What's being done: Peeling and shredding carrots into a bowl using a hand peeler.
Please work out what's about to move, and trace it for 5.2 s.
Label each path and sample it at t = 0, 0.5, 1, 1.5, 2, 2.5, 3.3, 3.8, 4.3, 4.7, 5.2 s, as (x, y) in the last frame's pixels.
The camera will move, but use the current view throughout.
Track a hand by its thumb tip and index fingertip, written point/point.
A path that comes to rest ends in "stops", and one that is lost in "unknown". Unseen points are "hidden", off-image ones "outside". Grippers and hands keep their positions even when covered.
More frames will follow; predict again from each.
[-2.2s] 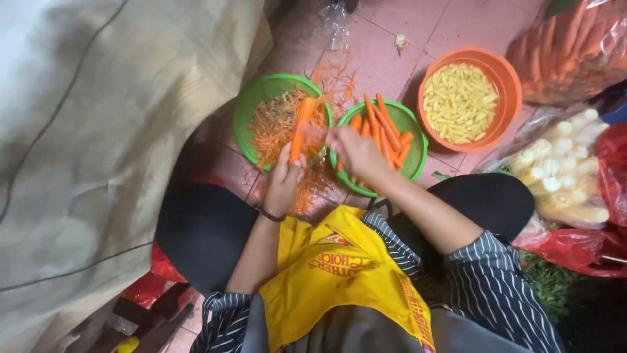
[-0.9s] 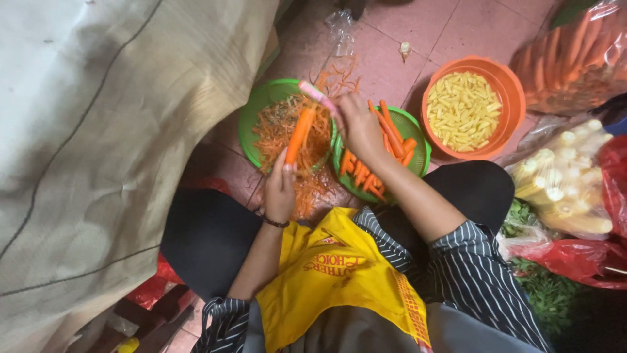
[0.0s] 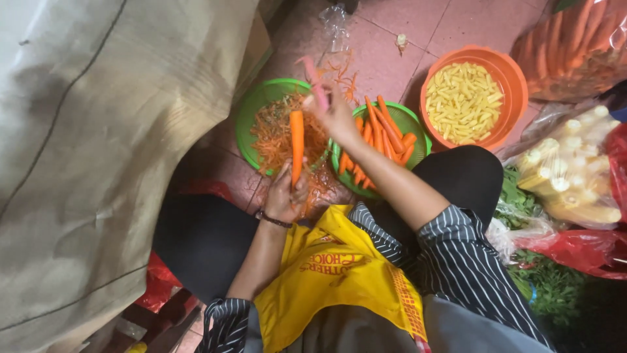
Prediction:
pink hand peeler: (315, 83) (326, 99) (368, 115) (326, 111) (289, 115) (295, 89) (290, 90) (289, 98) (266, 164) (268, 159) (272, 137)
medium carrot: (297, 146) (322, 137) (380, 113) (387, 131) stops
long slender carrot: hidden hidden hidden (320, 145) (285, 137) (282, 146) (277, 145) (274, 145) (268, 145) (266, 142) (271, 144)
left hand: (289, 165)/(303, 160) (313, 175)/(313, 183) (295, 167)/(289, 160) (313, 167)/(298, 144) (288, 166)/(287, 155) (276, 170)/(281, 157) (279, 171)/(278, 152) (273, 167)/(269, 148) (260, 163)/(263, 145) (264, 162)/(261, 145) (263, 163)/(267, 144)
right hand: (301, 113)/(316, 88) (316, 123)/(318, 106) (373, 130)/(379, 125) (314, 141)/(325, 120) (317, 126)/(315, 122) (316, 104)/(315, 97) (303, 103)/(307, 97) (307, 108)/(313, 103) (284, 161)/(288, 156) (290, 152)/(296, 148) (288, 145)/(295, 141)

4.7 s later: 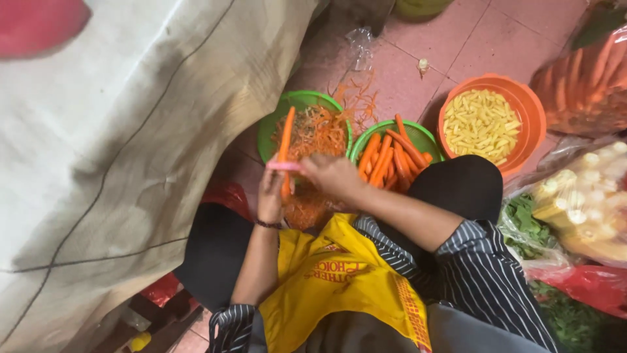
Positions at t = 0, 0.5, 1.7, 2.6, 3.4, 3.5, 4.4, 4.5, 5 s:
pink hand peeler: (286, 167) (292, 146) (290, 170) (308, 111) (319, 126) (310, 141) (290, 172) (305, 136) (318, 105)
long slender carrot: (285, 151) (290, 153) (287, 160) (294, 164) (293, 164) (277, 165) (295, 143) stops
left hand: (281, 170)/(280, 153) (281, 170)/(286, 153) (280, 173)/(288, 156) (284, 178)/(298, 162) (264, 171)/(260, 165) (252, 165)/(248, 162) (286, 170)/(296, 164) (287, 174)/(293, 161) (281, 175)/(290, 161)
right hand: (308, 161)/(314, 158) (307, 155)/(314, 152) (302, 174)/(310, 167) (315, 126)/(318, 126) (320, 153)/(322, 153) (314, 177)/(315, 172) (308, 174)/(316, 169) (323, 148)/(327, 146) (331, 118)/(333, 116)

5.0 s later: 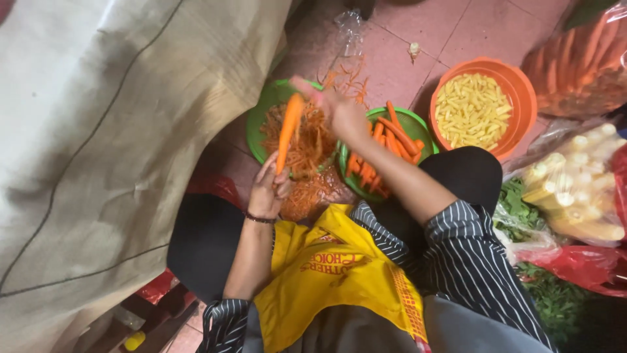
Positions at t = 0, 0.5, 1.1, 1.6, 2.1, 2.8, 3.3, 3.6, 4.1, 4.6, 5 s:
pink hand peeler: (308, 90) (293, 108) (288, 119) (310, 88) (301, 106) (306, 96) (311, 88) (294, 116) (309, 93) (305, 100) (309, 88)
long slender carrot: (287, 134) (284, 142) (281, 147) (287, 146) (281, 147) (298, 142) (295, 142) (287, 149) (288, 143) (283, 142) (296, 147)
left hand: (272, 164)/(281, 150) (279, 161)/(281, 147) (272, 161)/(276, 147) (275, 160)/(285, 149) (273, 161)/(279, 147) (292, 170)/(290, 152) (286, 169)/(291, 169) (279, 169)/(281, 152) (277, 167)/(282, 151) (272, 167)/(277, 149) (281, 174)/(289, 152)
right hand: (322, 103)/(324, 101) (296, 133)/(301, 117) (307, 131)/(310, 126) (320, 108)/(321, 101) (312, 118)/(318, 115) (296, 119)/(303, 104) (323, 107)/(329, 100) (308, 122)/(318, 122) (317, 101)/(323, 98) (317, 107)/(322, 105) (314, 104)/(316, 98)

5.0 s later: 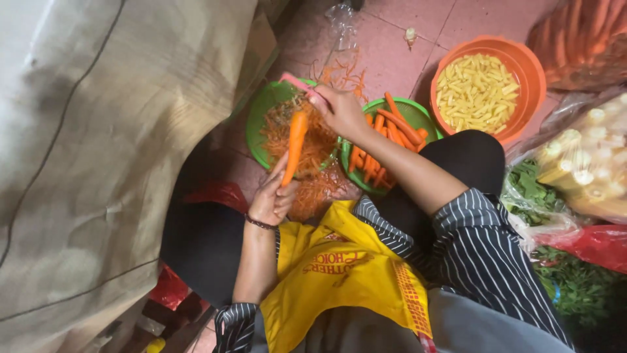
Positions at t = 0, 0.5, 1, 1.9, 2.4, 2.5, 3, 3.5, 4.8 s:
pink hand peeler: (303, 87) (274, 156) (280, 145) (301, 89) (293, 100) (274, 151) (276, 144) (291, 98) (307, 77)
long slender carrot: (295, 147) (269, 146) (280, 139) (285, 140) (279, 142) (271, 136) (275, 137) (285, 141) (298, 160)
left hand: (281, 175)/(289, 152) (273, 164)/(276, 156) (275, 164)/(276, 148) (284, 171)/(278, 149) (276, 165)/(273, 145) (273, 162)/(276, 151) (269, 163)/(272, 148) (277, 167)/(284, 152) (288, 167)/(301, 162)
right hand: (309, 103)/(311, 96) (290, 159)/(291, 145) (299, 152)/(301, 148) (312, 109)/(314, 106) (311, 107)/(317, 102) (295, 145)/(300, 140) (296, 150)/(292, 144) (301, 113)/(307, 109) (296, 105)/(310, 85)

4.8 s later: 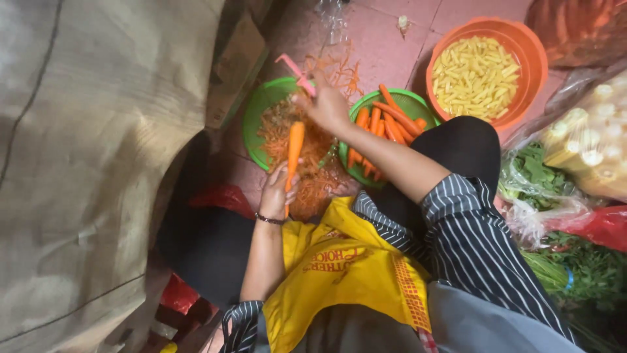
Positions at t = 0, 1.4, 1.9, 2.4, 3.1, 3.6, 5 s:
pink hand peeler: (299, 76) (412, 96) (379, 136) (347, 113) (315, 83) (306, 89) (281, 144)
long slender carrot: (293, 160) (395, 99) stops
thick tapered carrot: (396, 141) (396, 141) (407, 160) (351, 165) (257, 170) (258, 153) (260, 135)
left hand: (287, 167)/(299, 162) (272, 169)/(278, 169) (268, 167)/(272, 166) (298, 161)/(292, 152) (306, 166)/(299, 149) (295, 162)/(293, 152) (285, 164)/(282, 151)
right hand: (290, 105)/(303, 83) (412, 104)/(419, 105) (392, 144)/(392, 143) (359, 133)/(369, 113) (334, 107)/(336, 104) (323, 97)/(329, 89) (297, 148)/(299, 146)

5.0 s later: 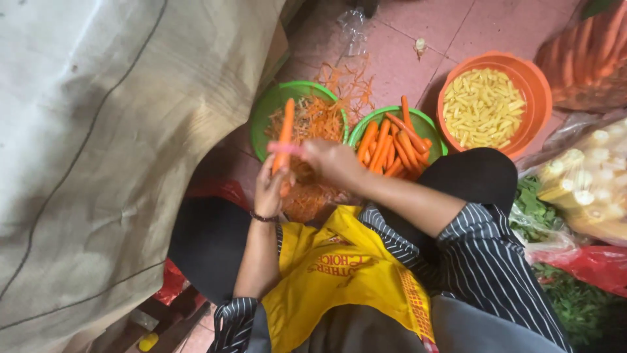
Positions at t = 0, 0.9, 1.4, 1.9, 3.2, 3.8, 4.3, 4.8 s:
pink hand peeler: (287, 149) (302, 111) (313, 89) (296, 120) (285, 160) (299, 98) (328, 72) (302, 153)
thick tapered carrot: (284, 145) (292, 156) (289, 151) (282, 151) (277, 154) (279, 158) (298, 165) (290, 167)
left hand: (286, 168)/(285, 154) (293, 169)/(296, 154) (281, 168)/(287, 150) (270, 163)/(277, 146) (267, 165)/(273, 148) (266, 171)/(280, 153) (288, 175)/(293, 159) (249, 158)/(255, 150)
right hand: (303, 155)/(304, 153) (314, 122)/(325, 123) (324, 103)/(329, 98) (309, 129)/(318, 130) (299, 155)/(307, 151) (304, 113)/(313, 111) (321, 93)/(328, 92) (302, 168)/(303, 168)

